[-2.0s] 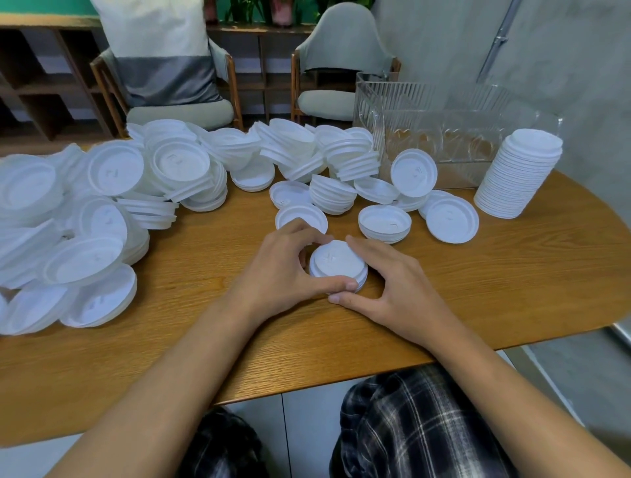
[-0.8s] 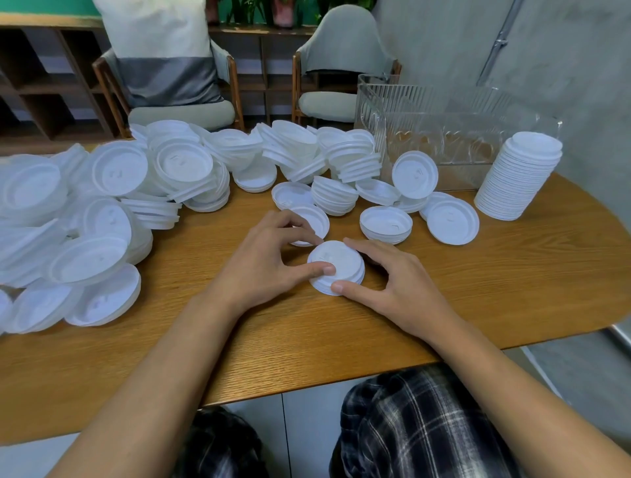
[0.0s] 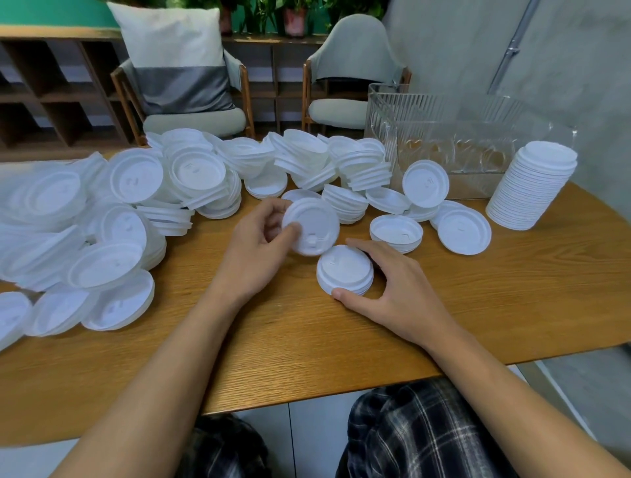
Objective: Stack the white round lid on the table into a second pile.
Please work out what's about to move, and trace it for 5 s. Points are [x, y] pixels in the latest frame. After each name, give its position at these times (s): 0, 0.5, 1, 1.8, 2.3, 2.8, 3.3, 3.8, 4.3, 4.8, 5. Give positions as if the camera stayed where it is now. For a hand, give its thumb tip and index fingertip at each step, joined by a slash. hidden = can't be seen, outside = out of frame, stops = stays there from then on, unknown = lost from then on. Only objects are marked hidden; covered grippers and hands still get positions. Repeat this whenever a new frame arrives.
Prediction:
short stack of white lids: [345, 272] [345, 279] [341, 277] [341, 276] [360, 283] [416, 283] [411, 273] [411, 275] [407, 273] stops
white round lid: [311, 227] [334, 260] [341, 264] [340, 265] [359, 274] [418, 276] [413, 266] hidden hidden hidden hidden
white round lid: [396, 230] [396, 230] [396, 230] [396, 230] [396, 230] [403, 231] [378, 227] [400, 241] [409, 261] [406, 266] [407, 267]
left hand: [295, 227]/[300, 213] [343, 254]/[337, 244] [336, 287]/[337, 222] [329, 288]/[334, 242] [348, 284]/[353, 246] [382, 251]/[392, 228] [378, 240]/[379, 222] [394, 249]/[395, 214] [409, 282]/[411, 234] [418, 291]/[404, 246] [411, 288]/[403, 248]
right hand: [334, 294]/[344, 242] [332, 293]/[344, 233] [333, 303]/[348, 234] [334, 293]/[344, 238] [352, 306]/[358, 251] [407, 305]/[413, 258] [401, 295]/[412, 251] [397, 286]/[422, 223] [399, 292]/[411, 235] [398, 305]/[409, 240] [399, 304]/[409, 241]

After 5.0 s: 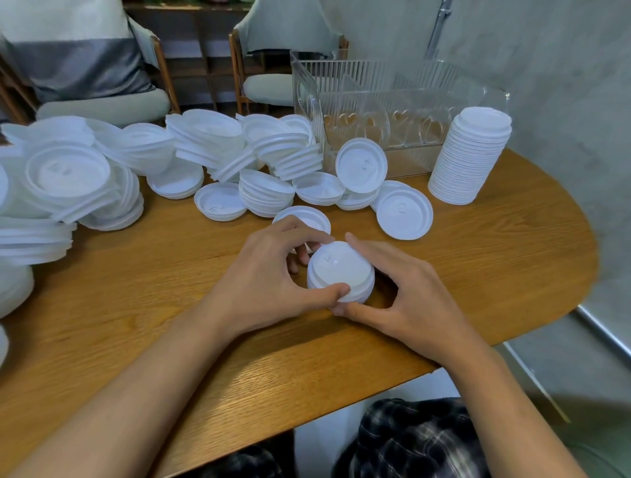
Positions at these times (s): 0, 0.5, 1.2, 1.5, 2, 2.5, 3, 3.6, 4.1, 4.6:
white round lid: [302, 224] [302, 224] [302, 224] [304, 229] [306, 219] [329, 244] [339, 257] [340, 259] stops
left hand: [348, 292]/[338, 243] [352, 297]/[332, 249] [351, 287]/[336, 237] [302, 262]/[306, 249] [297, 224]/[295, 203] [318, 237]/[320, 222] [332, 283]/[340, 224] [348, 287]/[340, 226] [357, 281]/[335, 240] [354, 284]/[334, 239]
right hand: [336, 312]/[344, 234] [334, 321]/[343, 234] [334, 310]/[353, 228] [334, 298]/[357, 226] [334, 294]/[353, 224] [333, 296]/[353, 220] [331, 297]/[349, 223] [329, 298]/[351, 220] [330, 304]/[353, 223] [330, 304]/[353, 222]

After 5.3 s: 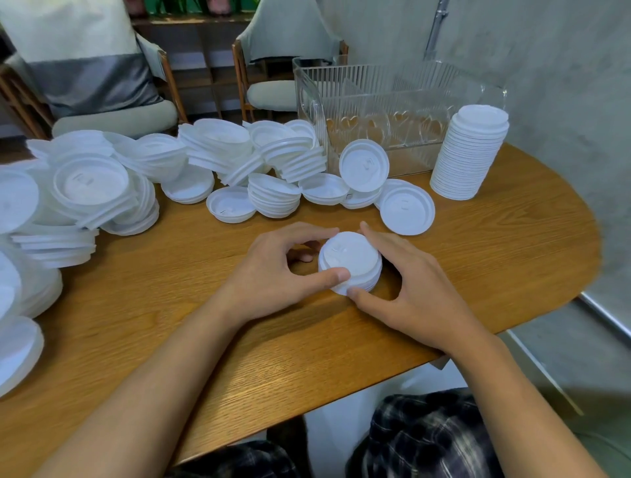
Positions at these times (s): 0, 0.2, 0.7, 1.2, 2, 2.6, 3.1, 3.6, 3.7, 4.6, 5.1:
short stack of white lids: [350, 267] [367, 268] [395, 264] [426, 258] [397, 260] [394, 258] [395, 256] [399, 253] [400, 250] [399, 251] [399, 258]
white round lid: [350, 256] [367, 259] [396, 255] [427, 249] hidden hidden hidden hidden hidden hidden hidden
white round lid: [407, 210] [407, 210] [407, 210] [408, 205] [382, 239] [392, 239] [395, 246] [400, 242] [401, 240] [401, 240] hidden
white round lid: [323, 188] [323, 188] [323, 188] [323, 188] [323, 188] [323, 188] [323, 188] [323, 188] [323, 188] [357, 208] [390, 238]
left hand: [345, 272]/[342, 232] [356, 280]/[351, 241] [363, 235]/[370, 219] [377, 226]/[394, 222] [367, 211]/[377, 206] [400, 256]/[392, 206] [399, 269]/[397, 212] [394, 239]/[386, 213] [365, 218]/[363, 206] [357, 201]/[361, 172] [402, 236]/[378, 226]
right hand: [349, 291]/[362, 220] [356, 292]/[365, 226] [380, 286]/[397, 222] [410, 279]/[425, 226] [381, 279]/[410, 197] [382, 281]/[413, 197] [383, 288]/[400, 213] [386, 277]/[409, 211] [386, 272]/[413, 209] [387, 267]/[413, 200] [386, 272]/[403, 210]

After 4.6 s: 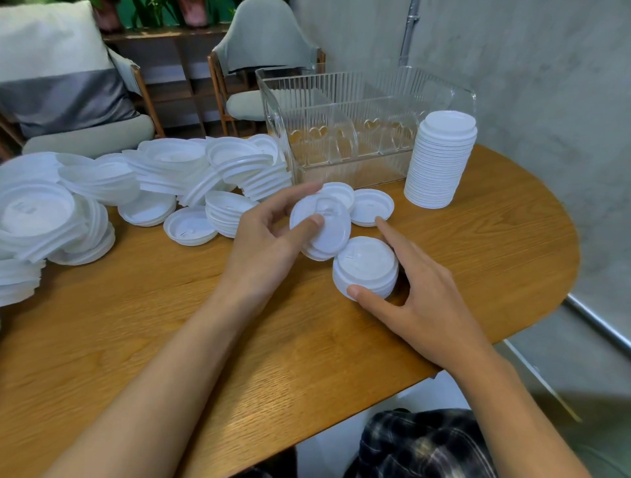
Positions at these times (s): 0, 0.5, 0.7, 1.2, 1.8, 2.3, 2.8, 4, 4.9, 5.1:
short stack of white lids: [365, 270] [365, 278] [363, 278] [361, 274] [364, 272] [366, 270] [363, 268] [353, 276] stops
white round lid: [320, 226] [356, 257] [358, 255] [361, 261] [364, 260] [365, 259] [364, 257] hidden hidden hidden
white round lid: [335, 194] [335, 194] [335, 194] [335, 194] [335, 194] [324, 206] [302, 203] [358, 265] [351, 267] [349, 267]
white round lid: hidden hidden hidden hidden hidden [329, 225] [311, 222] stops
left hand: [317, 219]/[320, 188] [365, 255]/[343, 244] [367, 267]/[353, 236] [372, 285]/[357, 234] [335, 241]/[338, 224] [319, 229]/[329, 213] [299, 222]/[295, 200] [376, 284]/[350, 242] [362, 275]/[347, 242] [312, 245]/[318, 225]
right hand: [352, 289]/[378, 216] [352, 294]/[368, 226] [353, 295]/[367, 228] [349, 306]/[369, 227] [348, 296]/[371, 229] [350, 293]/[372, 226] [346, 285]/[373, 220] [338, 305]/[359, 227] [338, 302]/[353, 231] [338, 298]/[351, 231]

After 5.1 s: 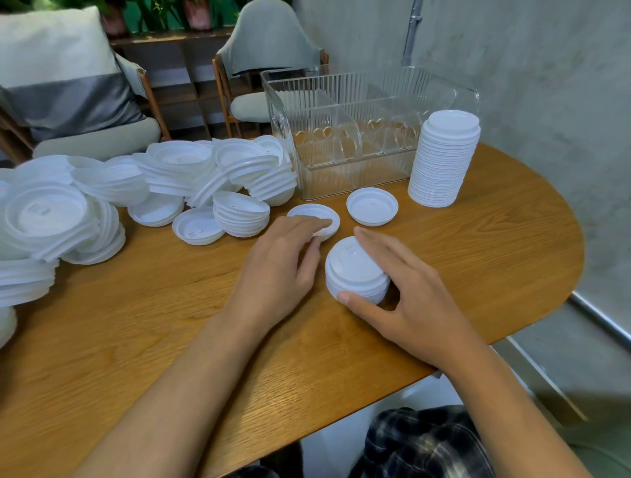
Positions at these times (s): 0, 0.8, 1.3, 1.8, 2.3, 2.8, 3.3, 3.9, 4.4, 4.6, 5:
short stack of white lids: [357, 273] [364, 270] [361, 279] [361, 275] [360, 274] [383, 263] [383, 262] [367, 264] [358, 276] [354, 273] [352, 271]
white round lid: [314, 221] [325, 224] [351, 256] [361, 256] [360, 259] [384, 250] [384, 249] [367, 253] hidden hidden hidden
white round lid: [372, 206] [372, 206] [372, 206] [372, 206] [372, 206] [372, 206] [368, 202] [319, 223] [350, 251] [350, 252] [351, 256]
left hand: [317, 243]/[323, 223] [308, 222]/[309, 188] [352, 247]/[344, 236] [359, 274]/[350, 215] [369, 287]/[354, 227] [319, 237]/[333, 219] [357, 229]/[357, 219] [313, 239]/[308, 192] [354, 269]/[330, 234] [351, 273]/[343, 220] [367, 274]/[343, 230]
right hand: [343, 295]/[356, 229] [351, 284]/[371, 212] [343, 294]/[362, 223] [347, 294]/[377, 209] [342, 305]/[365, 221] [367, 281]/[391, 218] [365, 279]/[385, 221] [347, 282]/[376, 212] [339, 289]/[364, 220] [340, 289]/[363, 221] [339, 296]/[363, 217]

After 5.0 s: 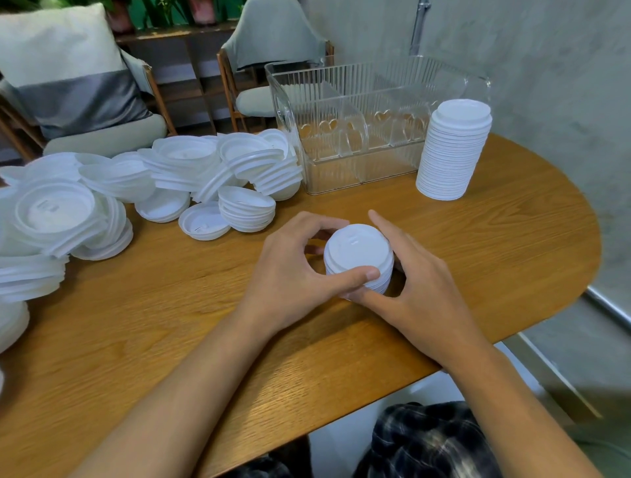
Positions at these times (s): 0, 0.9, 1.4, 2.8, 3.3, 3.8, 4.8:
short stack of white lids: [359, 266] [328, 263] [306, 261] [296, 280] stops
white round lid: [358, 250] [324, 251] [301, 248] hidden hidden hidden hidden
white round lid: [246, 198] [247, 205] [222, 218] [274, 254] [278, 264] stops
left hand: [374, 269]/[349, 224] [254, 227]/[260, 203] [224, 245]/[235, 229] [276, 281]/[279, 222] [310, 290]/[271, 254] [304, 292]/[284, 241] [246, 239]/[237, 237]
right hand: [346, 292]/[370, 211] [314, 289]/[330, 215] [292, 285]/[306, 209] [280, 300]/[292, 224] [273, 315]/[291, 229] [274, 314]/[293, 230] [275, 302]/[292, 229]

